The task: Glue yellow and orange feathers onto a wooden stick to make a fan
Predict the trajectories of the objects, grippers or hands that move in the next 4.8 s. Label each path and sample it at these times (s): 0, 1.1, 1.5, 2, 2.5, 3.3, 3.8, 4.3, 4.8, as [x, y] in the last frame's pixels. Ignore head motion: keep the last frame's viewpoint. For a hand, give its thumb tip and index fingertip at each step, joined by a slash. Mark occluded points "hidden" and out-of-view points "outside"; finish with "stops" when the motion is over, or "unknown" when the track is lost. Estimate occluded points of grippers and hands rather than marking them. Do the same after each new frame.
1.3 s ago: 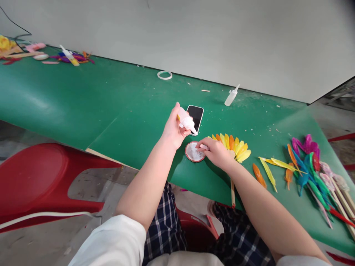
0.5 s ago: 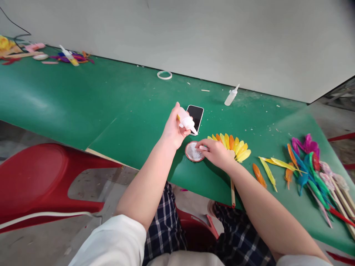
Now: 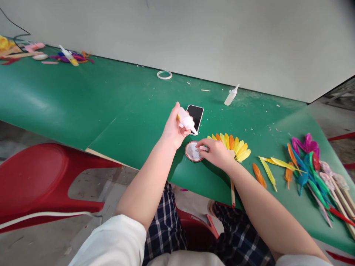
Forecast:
metal tweezers: [204, 149] [203, 147] [204, 146] [206, 145] [206, 145] [209, 145] [211, 145] [212, 144] [211, 142]
right hand: [202, 150]/[197, 149] [200, 148]/[198, 150] [200, 147]/[197, 147] [201, 147]/[193, 144] [201, 147]/[192, 142] [198, 151]/[195, 149] [198, 147]/[194, 145] stops

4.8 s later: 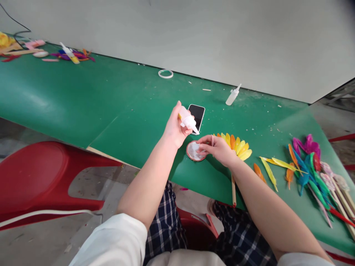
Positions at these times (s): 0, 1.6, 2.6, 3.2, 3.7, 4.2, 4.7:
white squeeze glue bottle: [187, 119] [192, 122] [187, 117] [201, 129] [217, 139] [221, 138] [215, 134]
metal tweezers: [213, 142] [232, 178] [226, 145] [229, 148] [226, 148] [230, 146] [238, 141]
left hand: [178, 97]/[190, 112] [187, 99]/[197, 116] [183, 98]/[187, 110] [208, 114]/[208, 124] [227, 150]/[225, 141] [227, 150]/[229, 136] [219, 140]/[218, 132]
right hand: [199, 146]/[197, 144] [231, 177]/[230, 176] [222, 145]/[215, 148] [225, 143]/[223, 155] [216, 155]/[225, 159] [221, 149]/[219, 146] [233, 142]/[223, 138]

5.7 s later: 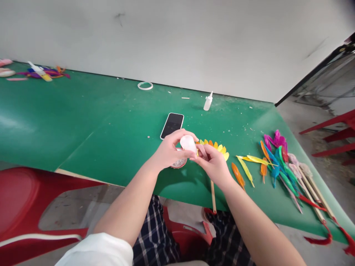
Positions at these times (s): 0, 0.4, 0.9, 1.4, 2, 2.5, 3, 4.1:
white squeeze glue bottle: [189, 144] [194, 149] [194, 149] [189, 147] [184, 140] [171, 136] [170, 140] [160, 128]
metal tweezers: [202, 151] [204, 154] [210, 151] [217, 147] [215, 145] [216, 143] [208, 150] [194, 158]
left hand: [199, 156]/[196, 142] [202, 157]/[201, 145] [197, 152]/[193, 145] [190, 146]/[191, 142] [191, 142]/[188, 134] [170, 123]/[176, 135] [173, 129]/[175, 140] [153, 113]/[163, 127]
right hand: [190, 157]/[198, 158] [193, 155]/[199, 158] [202, 155]/[196, 145] [210, 147]/[202, 144] [209, 145]/[201, 144] [210, 143]/[201, 146] [202, 146]/[195, 152] [186, 158]/[183, 155]

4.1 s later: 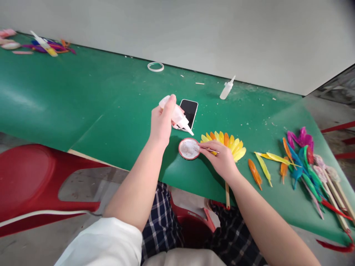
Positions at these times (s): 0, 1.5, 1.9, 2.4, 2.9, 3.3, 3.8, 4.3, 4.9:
white squeeze glue bottle: [177, 115] [179, 114] [179, 115] [190, 120] [190, 120] [189, 120] stops
metal tweezers: [210, 150] [206, 149] [218, 148] [241, 153] stops
left hand: [171, 95]/[180, 113] [174, 95]/[184, 108] [170, 94]/[184, 108] [179, 95]/[195, 115] [180, 96]/[196, 113] [177, 97]/[193, 111] [176, 99]/[186, 111] [175, 99]/[186, 108] [175, 99]/[186, 108]
right hand: [201, 149]/[198, 146] [199, 149]/[195, 148] [209, 147]/[206, 144] [229, 153]/[226, 148] stops

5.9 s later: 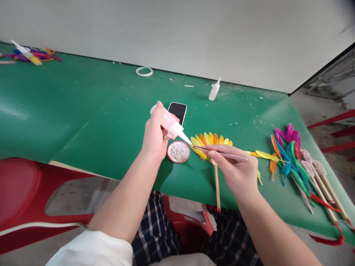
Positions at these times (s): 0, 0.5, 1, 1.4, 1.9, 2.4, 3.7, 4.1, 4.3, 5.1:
white squeeze glue bottle: [170, 123] [170, 123] [170, 123] [170, 123] [169, 123] [170, 122] [170, 122] [170, 123] [170, 123] [178, 124]
metal tweezers: [220, 153] [220, 153] [220, 153] [220, 153] [219, 153] [215, 153] [216, 153] [220, 152] [225, 149] [221, 145]
left hand: [149, 102]/[170, 113] [152, 102]/[171, 115] [152, 101]/[170, 115] [151, 101]/[171, 114] [154, 100]/[172, 119] [163, 100]/[174, 122] [162, 101]/[175, 123] [165, 100]/[175, 122] [163, 101]/[171, 118] [170, 104]/[181, 121]
right hand: [210, 154]/[208, 148] [210, 154]/[208, 148] [210, 154]/[208, 148] [210, 154]/[208, 149] [209, 155]/[208, 148] [205, 156]/[204, 151] [206, 155]/[205, 149] [209, 153]/[208, 147] [215, 149]/[214, 143] [215, 146]/[211, 141]

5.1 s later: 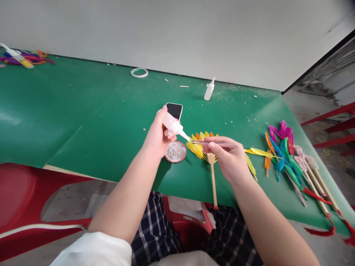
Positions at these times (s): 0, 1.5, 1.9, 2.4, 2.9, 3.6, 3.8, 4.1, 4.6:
white squeeze glue bottle: [173, 124] [172, 125] [172, 125] [163, 119] [171, 110] [186, 122] stops
metal tweezers: [215, 143] [213, 146] [213, 147] [216, 147] [219, 148] [209, 156] stops
left hand: [164, 105]/[176, 122] [163, 104]/[176, 123] [164, 104]/[175, 122] [154, 102]/[165, 117] [169, 110]/[172, 109] [190, 129]/[187, 120] [189, 129]/[186, 122] [188, 128]/[184, 120] [181, 127]/[177, 111]
right hand: [209, 145]/[206, 140] [207, 147]/[206, 141] [208, 149]/[206, 144] [212, 148]/[210, 143] [210, 150]/[208, 145] [208, 158]/[201, 152] stops

